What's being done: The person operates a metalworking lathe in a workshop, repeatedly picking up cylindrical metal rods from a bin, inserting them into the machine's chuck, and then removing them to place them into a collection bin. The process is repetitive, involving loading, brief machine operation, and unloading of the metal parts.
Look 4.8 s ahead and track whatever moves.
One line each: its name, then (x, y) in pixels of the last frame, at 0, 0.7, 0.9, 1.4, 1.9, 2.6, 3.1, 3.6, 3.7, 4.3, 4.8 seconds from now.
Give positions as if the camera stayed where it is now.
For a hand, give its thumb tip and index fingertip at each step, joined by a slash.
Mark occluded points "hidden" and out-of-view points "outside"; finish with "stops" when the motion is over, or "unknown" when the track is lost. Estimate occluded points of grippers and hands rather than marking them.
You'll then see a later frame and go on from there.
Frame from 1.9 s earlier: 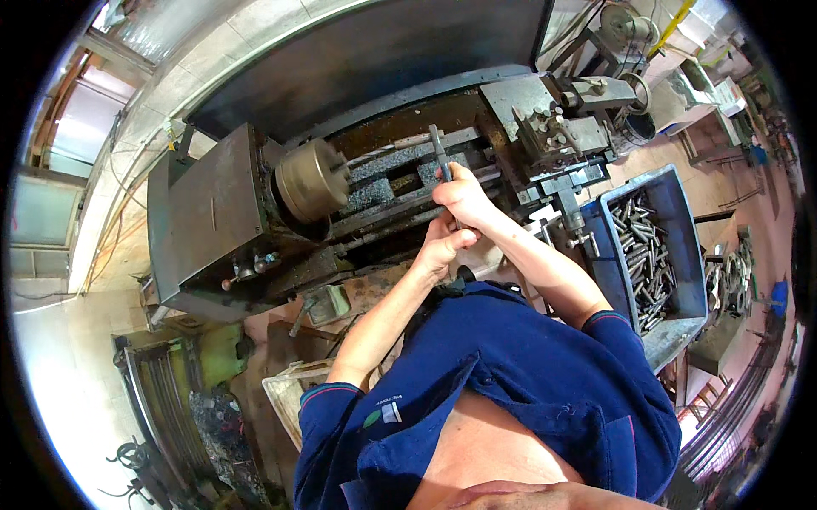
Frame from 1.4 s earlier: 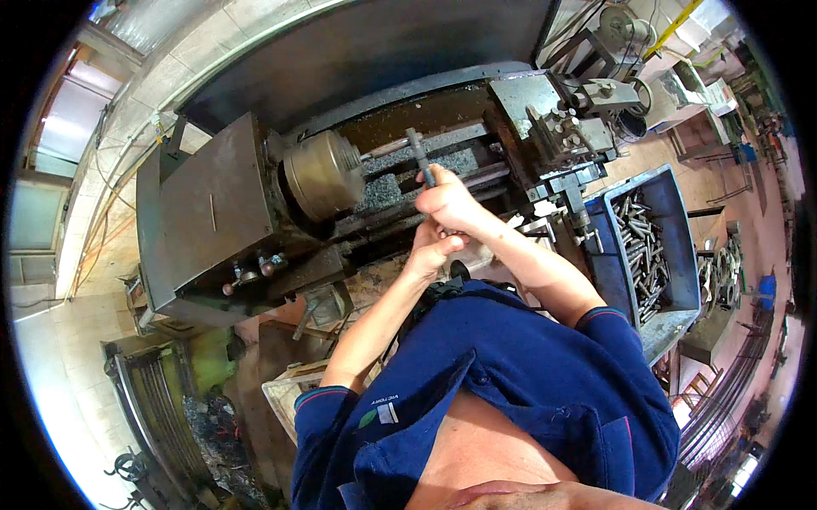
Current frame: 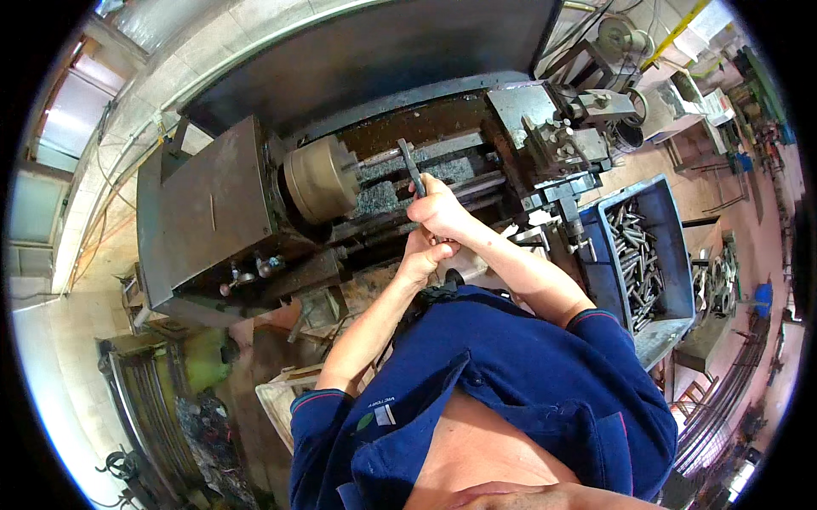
pliers with red handles: (416, 178) (428, 174) (409, 176) (414, 177) (421, 175) (434, 171) (501, 182) (559, 256) (569, 262) (608, 262) (523, 301)
short hollow metal rod: (387, 156) (400, 149) (384, 153) (382, 155) (389, 152) (406, 145) (505, 150) (580, 232) (594, 239) hidden hidden
left hand: (458, 245)/(454, 224) (463, 241)/(458, 227) (452, 243)/(447, 228) (460, 242)/(453, 227) (464, 237)/(458, 222) (472, 236)/(464, 221) (497, 244)/(469, 197) (512, 309)/(515, 251) (525, 317)/(525, 259) (458, 319)/(444, 301) (358, 389)/(346, 382)
right hand: (414, 206)/(416, 192) (424, 195)/(426, 191) (408, 200)/(411, 193) (413, 200)/(413, 193) (420, 197)/(419, 190) (433, 191)/(430, 183) (493, 203)/(483, 178) (542, 263)/(541, 243) (553, 272)/(547, 258) (632, 266)/(602, 244) (535, 297)/(504, 292)

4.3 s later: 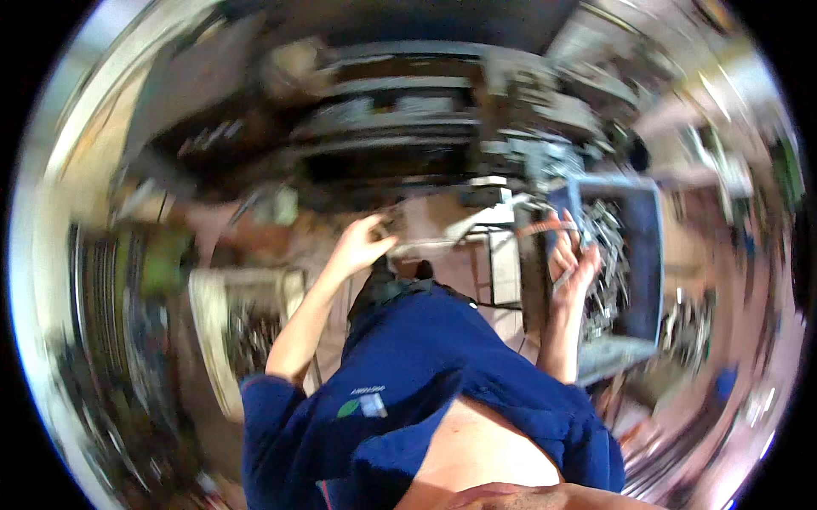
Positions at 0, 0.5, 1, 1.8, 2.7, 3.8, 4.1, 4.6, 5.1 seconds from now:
pliers with red handles: (569, 233) (465, 243) (422, 251) (371, 246) (367, 256) (428, 150) (437, 109) (429, 91) (399, 93)
short hollow metal rod: hidden hidden hidden (229, 293) (333, 242) (413, 117) (417, 78) (413, 65) (381, 70)
left hand: (393, 241)/(387, 222) (281, 296)/(273, 287) (265, 299)/(265, 299) (219, 303)/(222, 298) (316, 246)/(324, 245) (429, 240)/(427, 206) (448, 185)/(447, 153) (438, 166)/(442, 142) (416, 169)/(418, 144)
right hand: (595, 242)/(568, 214) (477, 237)/(450, 232) (426, 249)/(412, 243) (379, 265)/(365, 254) (369, 289)/(375, 277) (409, 173)/(415, 164) (422, 132)/(424, 112) (413, 111)/(419, 103) (384, 116)/(391, 104)

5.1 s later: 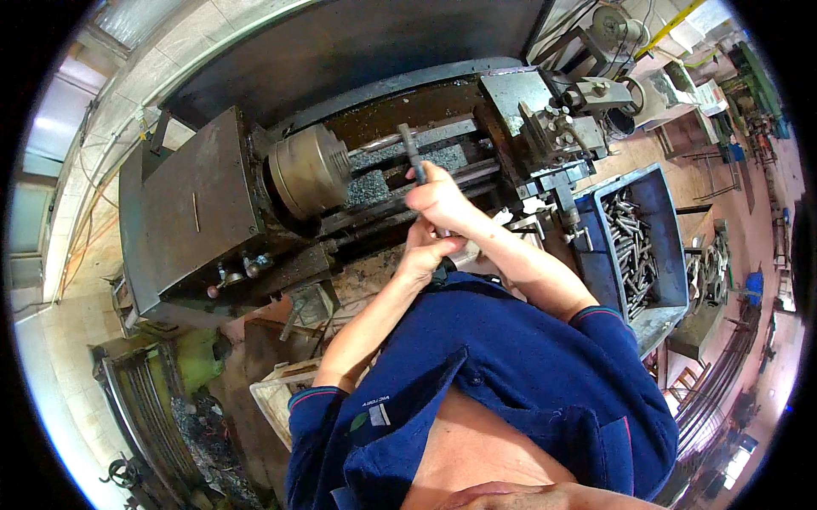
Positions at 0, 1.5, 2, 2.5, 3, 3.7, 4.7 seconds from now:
pliers with red handles: (416, 163) (398, 167) (410, 164) (414, 161) (468, 183) (574, 253) (495, 289)
short hollow metal rod: (388, 140) (371, 143) (379, 141) (385, 139) (464, 141) (603, 219) hidden
left hand: (461, 243)/(450, 211) (449, 239)/(439, 212) (455, 238)/(449, 216) (456, 235)/(451, 213) (468, 260)/(453, 223) (516, 303)/(519, 271) (322, 396)/(312, 393)
right hand: (412, 196)/(411, 176) (396, 196)/(396, 181) (405, 191)/(406, 180) (411, 186)/(413, 180) (455, 208)/(455, 184) (570, 268)/(561, 253) (518, 285)/(482, 271)

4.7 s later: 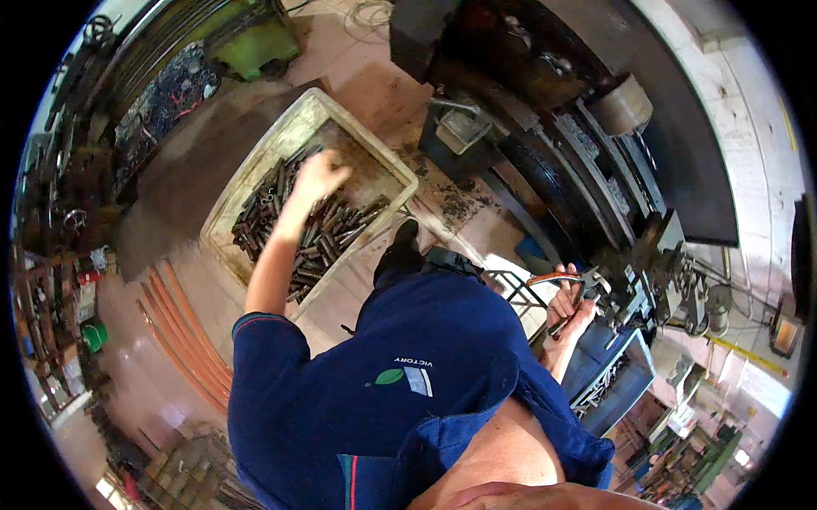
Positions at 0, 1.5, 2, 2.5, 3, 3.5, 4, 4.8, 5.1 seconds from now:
pliers with red handles: (571, 284) (545, 245) (532, 245) (542, 243) (591, 247) (630, 219) (642, 200) (625, 173) (623, 169)
short hollow metal rod: hidden (371, 140) (530, 198) (544, 210) (608, 220) (644, 192) (651, 174) (632, 146) (627, 142)
left hand: (347, 172)/(338, 161) (346, 135)/(348, 134) (521, 195)/(519, 188) (539, 200)/(539, 197) (531, 297)/(547, 271) (601, 269)/(604, 247) (623, 257)/(617, 236) (605, 230)/(603, 215) (597, 228)/(601, 217)
right hand: (594, 297)/(572, 267) (543, 261)/(531, 243) (518, 277)/(512, 255) (519, 265)/(525, 260) (571, 247)/(578, 244) (611, 220)/(618, 212) (629, 205)/(628, 204) (609, 179)/(613, 177) (608, 178)/(612, 174)

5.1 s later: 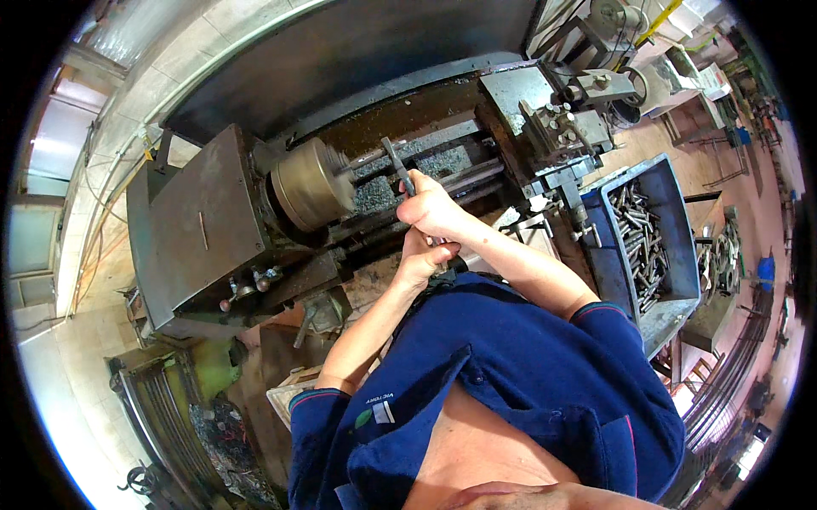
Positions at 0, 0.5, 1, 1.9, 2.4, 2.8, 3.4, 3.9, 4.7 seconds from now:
pliers with red handles: (402, 175) (402, 168) (390, 165) (417, 165) (409, 172) (430, 164) (532, 219) (611, 242) (521, 286)
short hollow metal rod: (370, 157) (373, 148) (365, 151) (388, 144) (375, 152) (402, 138) (540, 198) hidden hidden
left hand: (456, 248)/(450, 221) (447, 238)/(442, 227) (436, 235)/(430, 220) (460, 238)/(456, 226) (461, 243)/(450, 220) (474, 241)/(465, 215) (506, 278)/(495, 229) (495, 276)/(492, 252) (364, 386)/(355, 378)
right hand: (405, 207)/(406, 190) (406, 206)/(406, 189) (388, 199)/(393, 187) (413, 195)/(414, 185) (407, 199)/(406, 185) (427, 190)/(430, 182) (512, 240)/(513, 210) (619, 242)/(607, 229) (544, 280)/(509, 264)

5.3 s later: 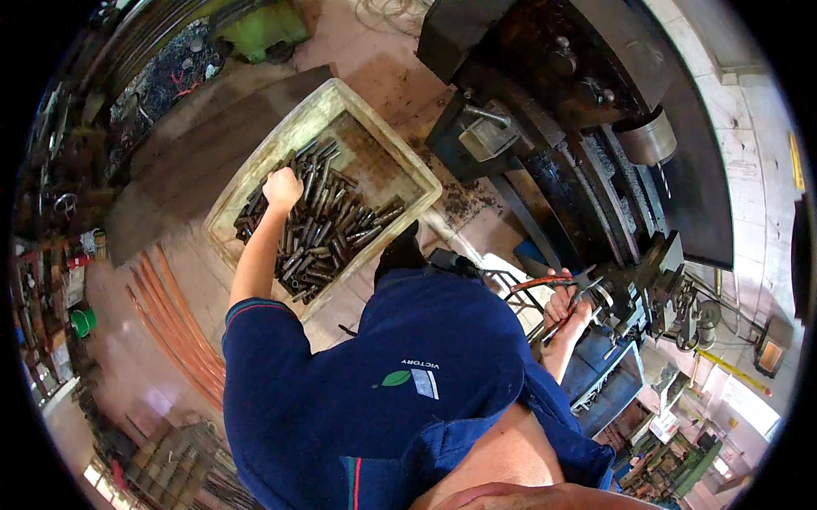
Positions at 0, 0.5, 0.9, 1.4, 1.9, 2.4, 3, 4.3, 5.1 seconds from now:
pliers with red handles: (567, 288) (565, 274) (541, 257) (547, 266) (577, 263) (626, 237) (651, 232) (643, 202) (646, 211)
short hollow metal rod: hidden (318, 152) (526, 216) (545, 235) (588, 235) (639, 209) (661, 209) (649, 174) (655, 186)
left hand: (299, 181)/(287, 180) (322, 160)/(323, 158) (520, 225)/(522, 210) (545, 249)/(547, 233) (523, 289)/(530, 269) (590, 279)/(599, 263) (628, 278)/(623, 256) (621, 257)/(615, 239) (621, 256)/(617, 244)
right hand: (588, 293)/(565, 271) (572, 284)/(560, 268) (527, 292)/(526, 282) (527, 293)/(532, 280) (557, 270)/(560, 263) (616, 238)/(621, 229) (638, 235)/(640, 226) (625, 210)/(628, 203) (630, 212)/(632, 206)

